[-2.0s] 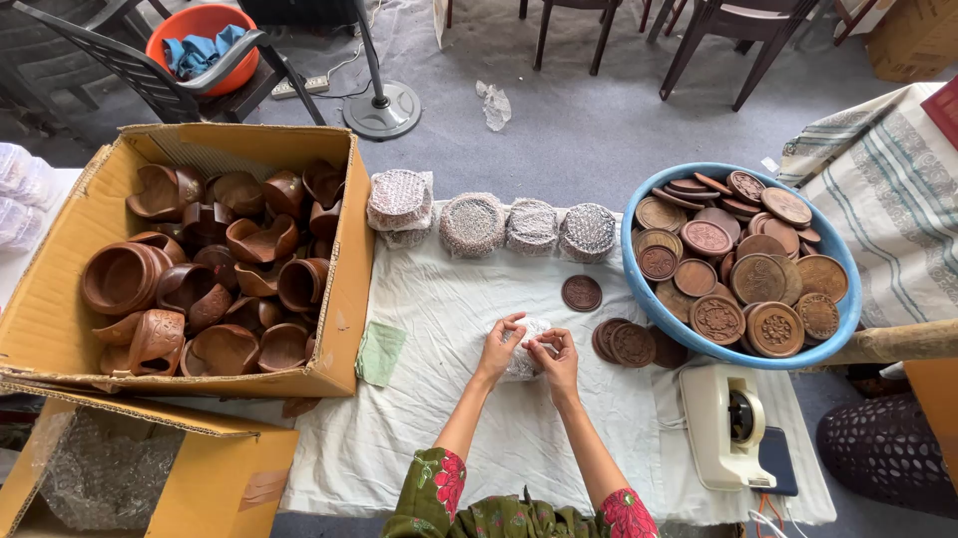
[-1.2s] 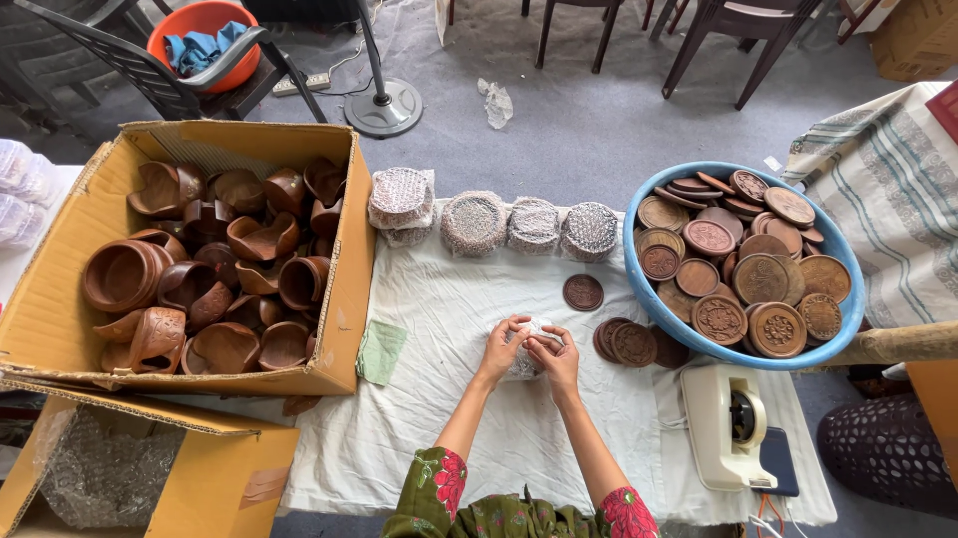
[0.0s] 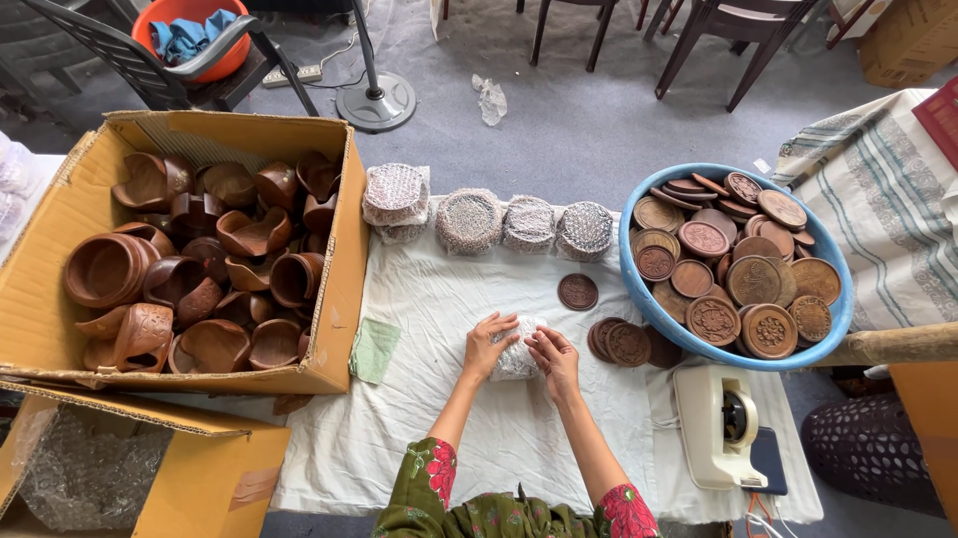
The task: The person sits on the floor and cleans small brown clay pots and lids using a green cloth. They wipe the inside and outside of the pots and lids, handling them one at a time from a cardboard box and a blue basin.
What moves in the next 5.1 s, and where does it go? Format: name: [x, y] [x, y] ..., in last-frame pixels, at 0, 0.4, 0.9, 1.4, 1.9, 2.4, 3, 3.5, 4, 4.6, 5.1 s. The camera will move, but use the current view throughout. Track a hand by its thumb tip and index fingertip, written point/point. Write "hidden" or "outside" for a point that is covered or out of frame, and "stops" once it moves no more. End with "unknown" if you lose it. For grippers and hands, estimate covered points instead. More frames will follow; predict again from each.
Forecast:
bubble-wrapped pot: [518, 354] [523, 356] [522, 352] [526, 351] [524, 345] [521, 347] [523, 350] [525, 350] [526, 335] [517, 349] [518, 342]
left hand: [519, 338]/[518, 321] [520, 335]/[518, 322] [517, 330]/[517, 321] [519, 331]/[518, 322] [523, 332]/[496, 290] [522, 330]/[501, 293] [521, 332]/[504, 300] [480, 316]/[475, 319] [484, 320]/[502, 320] [514, 352]/[512, 321] [514, 350]/[511, 320]
right hand: [541, 334]/[538, 326] [526, 332]/[525, 328] [521, 325]/[519, 325] [520, 327]/[519, 322] [519, 325]/[524, 298] [517, 317]/[530, 301] [515, 321]/[529, 304] [570, 310]/[561, 322] [585, 319]/[556, 326] [515, 352]/[524, 322] [517, 350]/[530, 322]

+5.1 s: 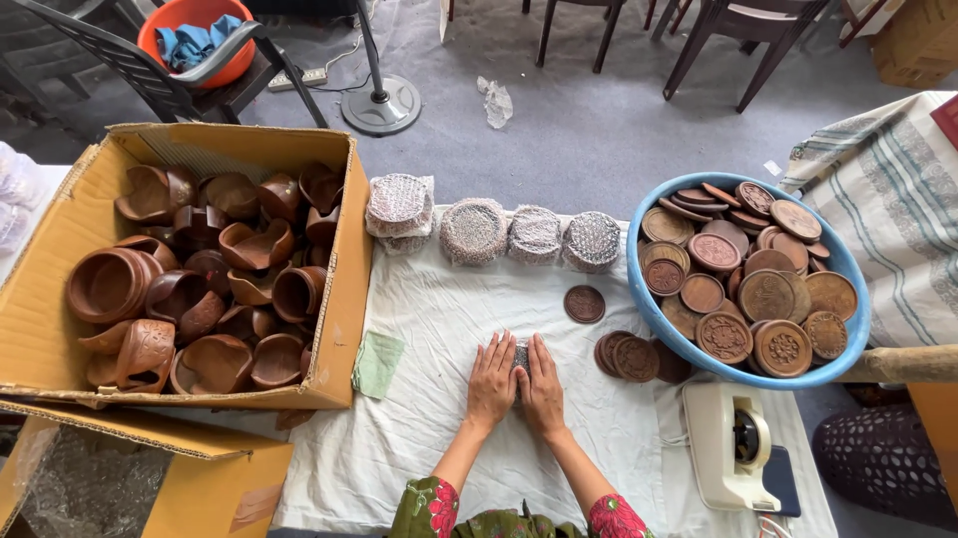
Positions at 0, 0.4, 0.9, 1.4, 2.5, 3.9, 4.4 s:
bubble-wrapped pot: [521, 359] [520, 357] [513, 373] [513, 373] [526, 360] [520, 321] [502, 353]
left hand: [517, 367]/[513, 336] [516, 365]/[511, 335] [470, 358]/[457, 335] [505, 379]/[494, 346] [492, 364]/[469, 331] [470, 375]/[454, 353] [476, 370]/[482, 365]
right hand: [519, 367]/[533, 339] [519, 366]/[535, 337] [551, 350]/[577, 322] [527, 368]/[549, 336] [552, 369]/[570, 333] [554, 330]/[545, 326] [532, 341]/[524, 332]

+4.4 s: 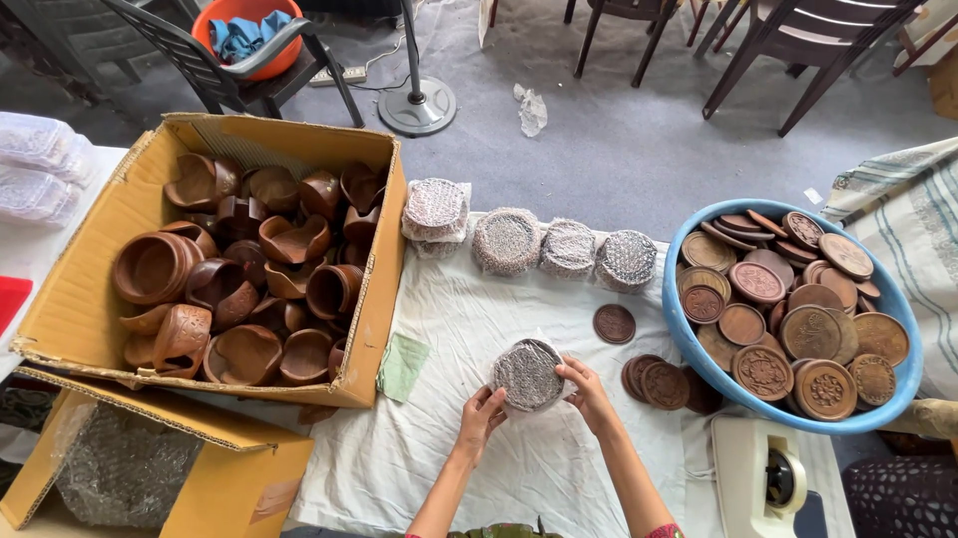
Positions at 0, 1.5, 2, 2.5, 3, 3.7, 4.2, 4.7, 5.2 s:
bubble-wrapped pot: [528, 375] [429, 193] stops
left hand: [501, 391]/[506, 385] [421, 206]/[421, 213] [441, 211]/[406, 212] [466, 208]/[446, 176] [462, 214]/[446, 182] [457, 189]/[432, 161] [454, 194]/[413, 172] [491, 215]/[455, 185] [545, 457]/[531, 412]
right hand: [560, 366]/[552, 355] [553, 382]/[559, 370] [552, 382]/[559, 370] [551, 382]/[557, 370] [553, 382]/[559, 370] [551, 383]/[558, 372] [552, 384]/[559, 373] [553, 389]/[559, 378] [550, 398]/[555, 378]

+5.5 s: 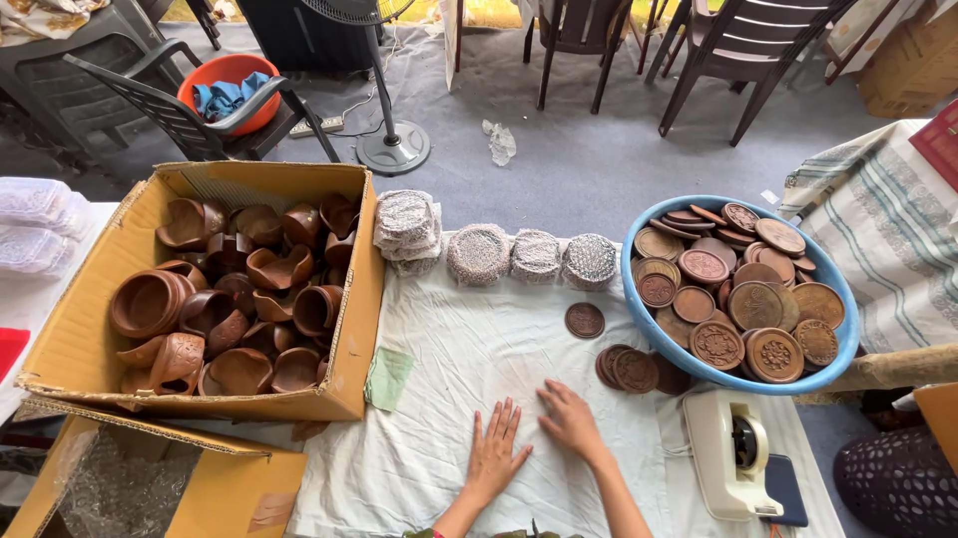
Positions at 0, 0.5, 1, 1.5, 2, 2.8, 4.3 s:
round brown clay pot: [147, 305] [147, 305] [147, 305] [147, 305] [147, 305] [148, 299] [504, 349]
left hand: [532, 447]/[516, 405] [522, 437]/[513, 408] [492, 424]/[488, 404] [280, 328]/[280, 332] [320, 352]/[314, 322] [197, 313]/[172, 297] [494, 390]/[498, 368]
right hand: [540, 417]/[539, 387] [620, 387]/[633, 365] [541, 437]/[537, 409] [538, 421]/[541, 404] [536, 414]/[543, 406] [535, 413]/[542, 403] [560, 360]/[517, 353]

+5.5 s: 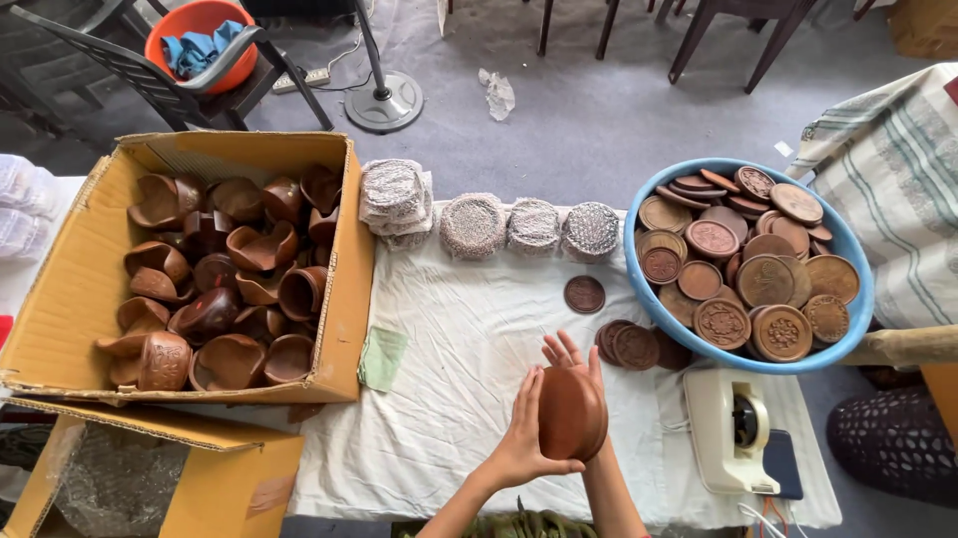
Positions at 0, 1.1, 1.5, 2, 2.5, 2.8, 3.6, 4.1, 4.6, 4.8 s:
round brown clay pot: [570, 414] [531, 382] [529, 398] [529, 399] [529, 399] [529, 399] [529, 399] [529, 399] [525, 386] [515, 378]
green cloth: [382, 357] [382, 357] [379, 360] [540, 367] [532, 373] [536, 374] [539, 389] [541, 377] [523, 366] [520, 358]
left hand: [580, 471]/[533, 370] [406, 382]/[392, 365] [393, 372]/[388, 367] [516, 367]/[511, 361] [532, 375]/[528, 372] [519, 374]/[535, 374] [527, 382]/[539, 390] [502, 365]/[506, 370] [542, 404]/[485, 354] [536, 405]/[476, 353]
right hand: [597, 351]/[558, 334] [522, 407]/[518, 390] [519, 410]/[516, 390] [541, 374]/[525, 380] [536, 393]/[537, 375] [535, 388]/[542, 370] [539, 392]/[547, 382] [576, 362]/[577, 358] [516, 368]/[516, 355] [517, 383]/[512, 370]

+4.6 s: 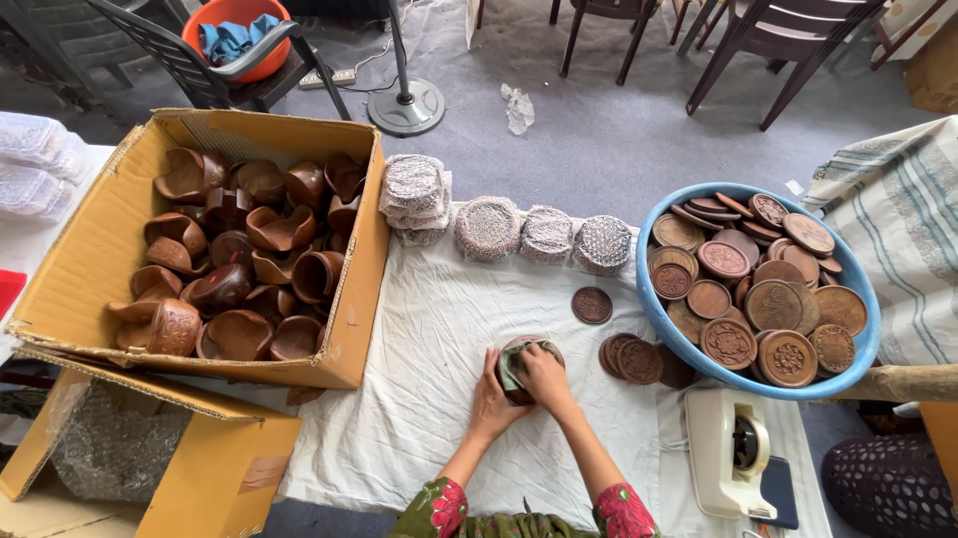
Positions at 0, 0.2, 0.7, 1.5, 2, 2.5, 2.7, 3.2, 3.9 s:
round brown clay pot: [530, 371] [521, 362] [523, 354] [525, 349] [523, 347] [527, 357] stops
green cloth: [524, 362] [522, 355] [520, 355] [523, 357] [518, 359] [519, 356] [524, 350] [550, 354] [589, 360]
left hand: [539, 403]/[487, 347] [533, 404]/[478, 346] [537, 407]/[492, 344] [531, 398]/[492, 343] [535, 402]/[491, 342] [530, 398]/[491, 345] [529, 398]/[492, 345] [534, 400]/[491, 345] [537, 406]/[538, 382]
right hand: [515, 365]/[517, 353] [516, 381]/[511, 368] [524, 379]/[520, 377] [526, 369]/[533, 365] [515, 373]/[509, 368] [526, 378]/[510, 356] [506, 367]/[522, 357] [519, 374]/[529, 374] [604, 338]/[593, 339]

